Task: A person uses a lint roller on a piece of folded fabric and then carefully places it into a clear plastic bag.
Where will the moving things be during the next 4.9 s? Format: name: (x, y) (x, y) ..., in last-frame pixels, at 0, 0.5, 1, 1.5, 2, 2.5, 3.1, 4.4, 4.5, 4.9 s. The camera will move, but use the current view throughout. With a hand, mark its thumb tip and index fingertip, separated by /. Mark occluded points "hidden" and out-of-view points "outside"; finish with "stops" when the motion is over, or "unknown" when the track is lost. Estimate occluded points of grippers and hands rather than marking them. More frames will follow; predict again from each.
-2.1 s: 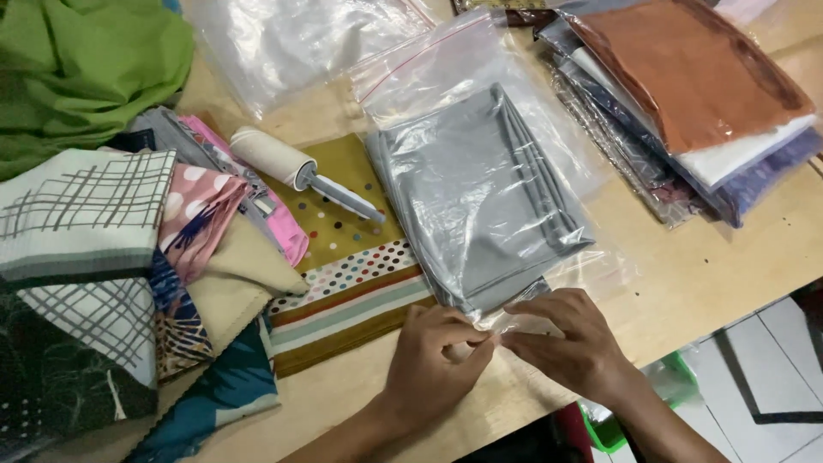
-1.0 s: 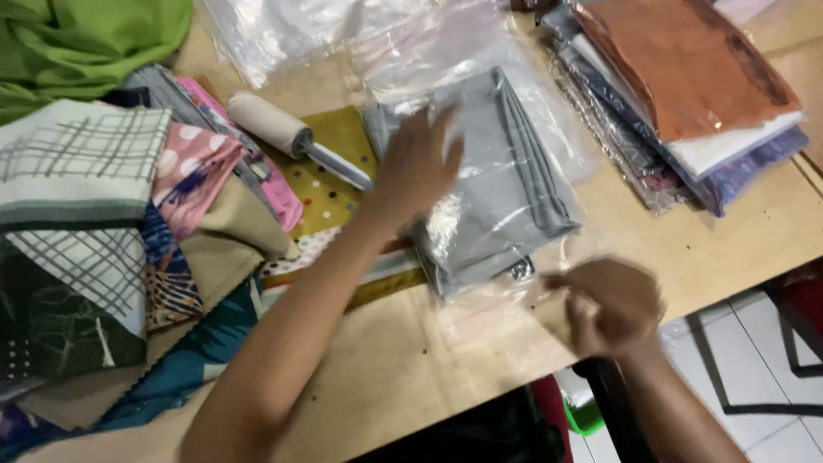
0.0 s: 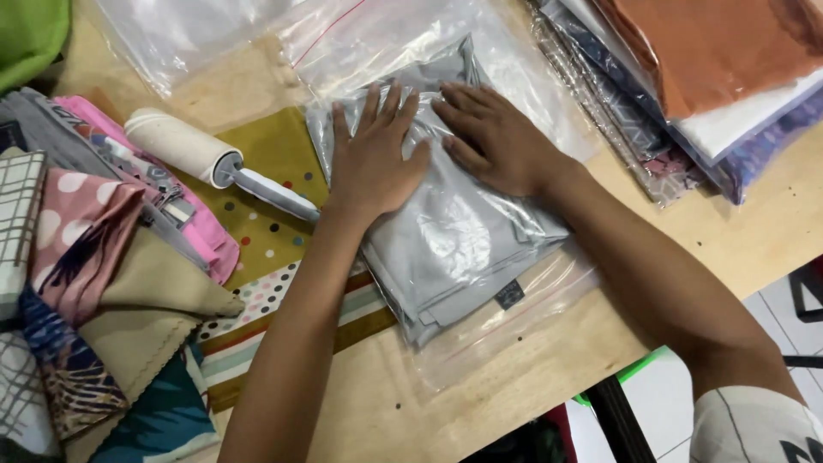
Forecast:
clear zip bag with folded gray fabric: (440, 199) (437, 200) (437, 195) (439, 201) (430, 203) (423, 196) (423, 192) (426, 194) (427, 194) (434, 188)
left hand: (420, 138)/(415, 92) (462, 169)/(438, 87) (472, 182)/(436, 100) (454, 175)/(449, 129) (441, 258)/(447, 201) (434, 338)/(433, 325) (450, 422)/(438, 377) (403, 367)/(424, 338) (402, 372)/(423, 340) (417, 347)/(410, 341)
right hand: (444, 143)/(431, 100) (448, 156)/(434, 98) (451, 150)/(437, 99) (447, 152)/(459, 142) (475, 178)/(473, 167) (473, 208)/(488, 219) (475, 207)/(486, 215) (450, 347)/(457, 315) (444, 338)/(454, 315) (451, 341)/(461, 328)

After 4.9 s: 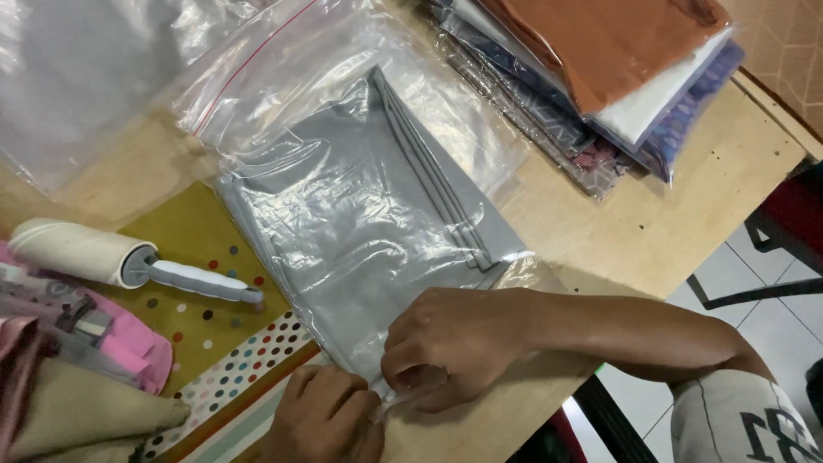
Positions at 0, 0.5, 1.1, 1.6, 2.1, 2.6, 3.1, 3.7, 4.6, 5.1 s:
clear zip bag with folded gray fabric: (369, 234) (368, 235) (368, 237) (358, 242) (350, 255) (346, 278) (354, 273) (349, 281) (349, 262) (347, 257)
left hand: (381, 411)/(372, 406) (389, 408)/(377, 403) (377, 408)/(370, 428) (373, 406)/(369, 422) (382, 433)/(370, 416) (365, 434)/(365, 436) (379, 438)/(369, 455) (385, 438)/(380, 445) (375, 425)/(367, 436) (382, 415)/(368, 434)
right hand: (408, 406)/(417, 388) (412, 404)/(414, 396) (404, 410)/(417, 397) (386, 420)/(394, 403) (378, 430)/(388, 425) (419, 413)/(416, 403) (420, 423)/(420, 400) (417, 433)/(417, 421) (439, 385)/(428, 368) (431, 394)/(427, 386)

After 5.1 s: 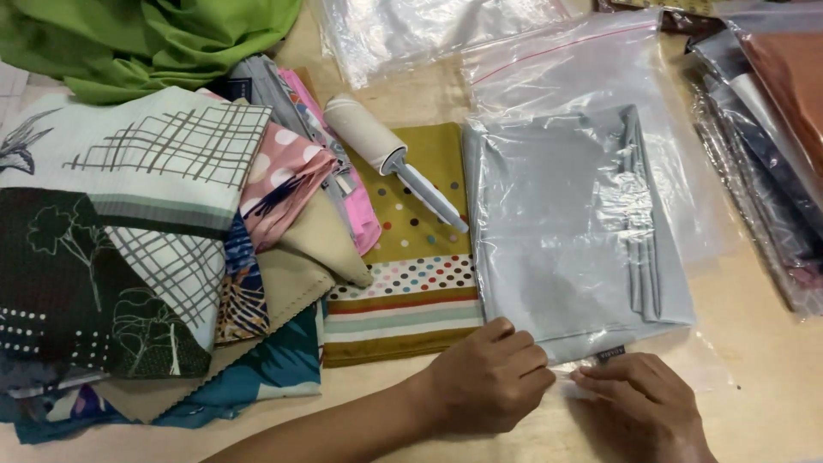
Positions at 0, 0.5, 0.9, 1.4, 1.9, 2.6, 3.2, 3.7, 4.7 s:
left hand: (550, 376)/(525, 385) (557, 385)/(531, 386) (552, 380)/(529, 389) (539, 372)/(530, 386) (559, 386)/(542, 391) (560, 380)/(537, 389) (547, 361)/(532, 381) (545, 362)/(535, 374) (544, 359)/(536, 368)
right hand: (582, 390)/(578, 381) (578, 396)/(577, 383) (572, 385)/(574, 380) (574, 385)/(579, 378) (569, 398)/(575, 384) (578, 398)/(586, 373) (613, 380)/(621, 362) (641, 375)/(648, 358) (689, 380)/(695, 353)

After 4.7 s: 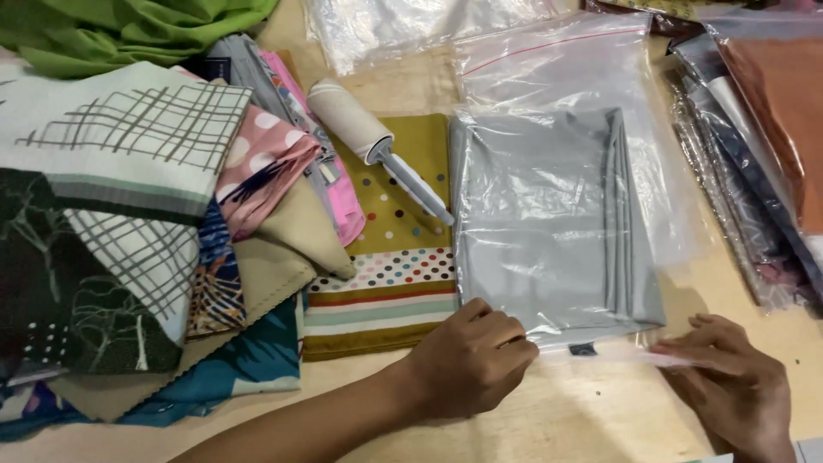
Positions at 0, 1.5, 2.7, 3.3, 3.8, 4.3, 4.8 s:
clear zip bag with folded gray fabric: (556, 231) (572, 235) (567, 245) (574, 244) (571, 238) (559, 237) (572, 266)
left hand: (526, 351)/(517, 360) (545, 366)/(538, 371) (546, 369)/(515, 377) (525, 350)/(521, 366) (510, 347)/(509, 364) (525, 360)/(518, 359) (496, 349)/(523, 329)
right hand: (662, 371)/(668, 346) (562, 383)/(561, 351) (552, 377)/(557, 364) (564, 366)/(574, 356) (578, 362)/(581, 351) (601, 371)/(609, 338) (643, 394)/(649, 379)

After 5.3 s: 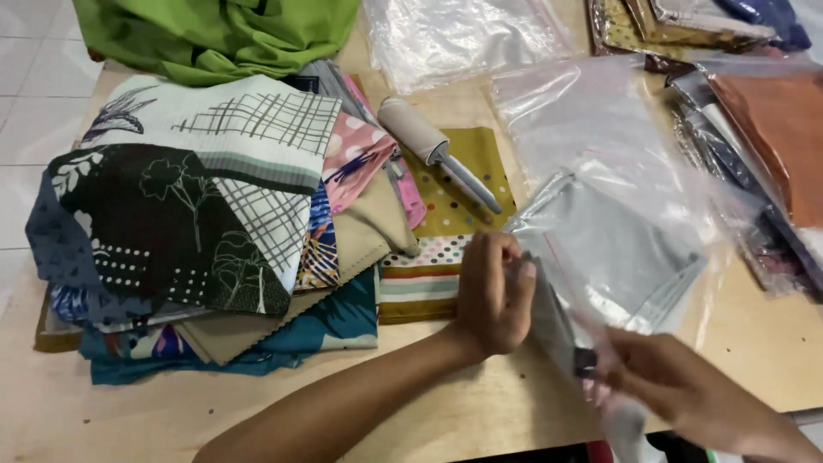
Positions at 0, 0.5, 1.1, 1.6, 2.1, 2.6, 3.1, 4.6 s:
clear zip bag with folded gray fabric: (604, 277) (602, 301) (622, 285) (612, 277) (606, 253) (621, 243) (617, 255) (625, 242)
left hand: (527, 266)/(519, 259) (537, 286)/(542, 288) (566, 349)/(569, 326) (515, 258)/(524, 222) (517, 250)/(521, 223) (526, 259)/(564, 229) (520, 247)/(523, 224) (510, 247)/(513, 206)
right hand: (599, 366)/(569, 306) (565, 239)/(530, 205) (561, 247)/(542, 232) (619, 205)/(616, 185) (605, 206)/(606, 154) (657, 191)/(649, 145) (642, 206)/(640, 185) (657, 195)/(686, 216)

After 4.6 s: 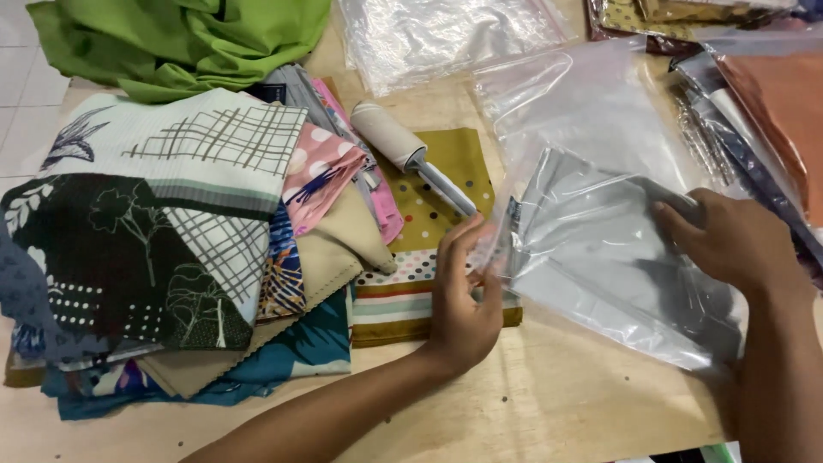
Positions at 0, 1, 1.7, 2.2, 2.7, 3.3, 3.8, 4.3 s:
clear zip bag with folded gray fabric: (617, 260) (604, 246) (598, 260) (609, 279) (624, 294) (598, 247) (592, 251) (582, 246)
left hand: (488, 271)/(489, 229) (534, 336)/(568, 296) (526, 329)/(563, 306) (548, 335)/(558, 333) (554, 349)/(577, 351) (521, 306)/(574, 279) (530, 320)/(559, 331) (531, 328)/(571, 326)
right hand: (656, 204)/(690, 224) (700, 180)/(714, 192) (662, 211)/(678, 206) (651, 222)/(661, 225) (669, 244)/(664, 257) (691, 196)/(694, 215) (663, 205)/(653, 223) (642, 204)/(668, 237)

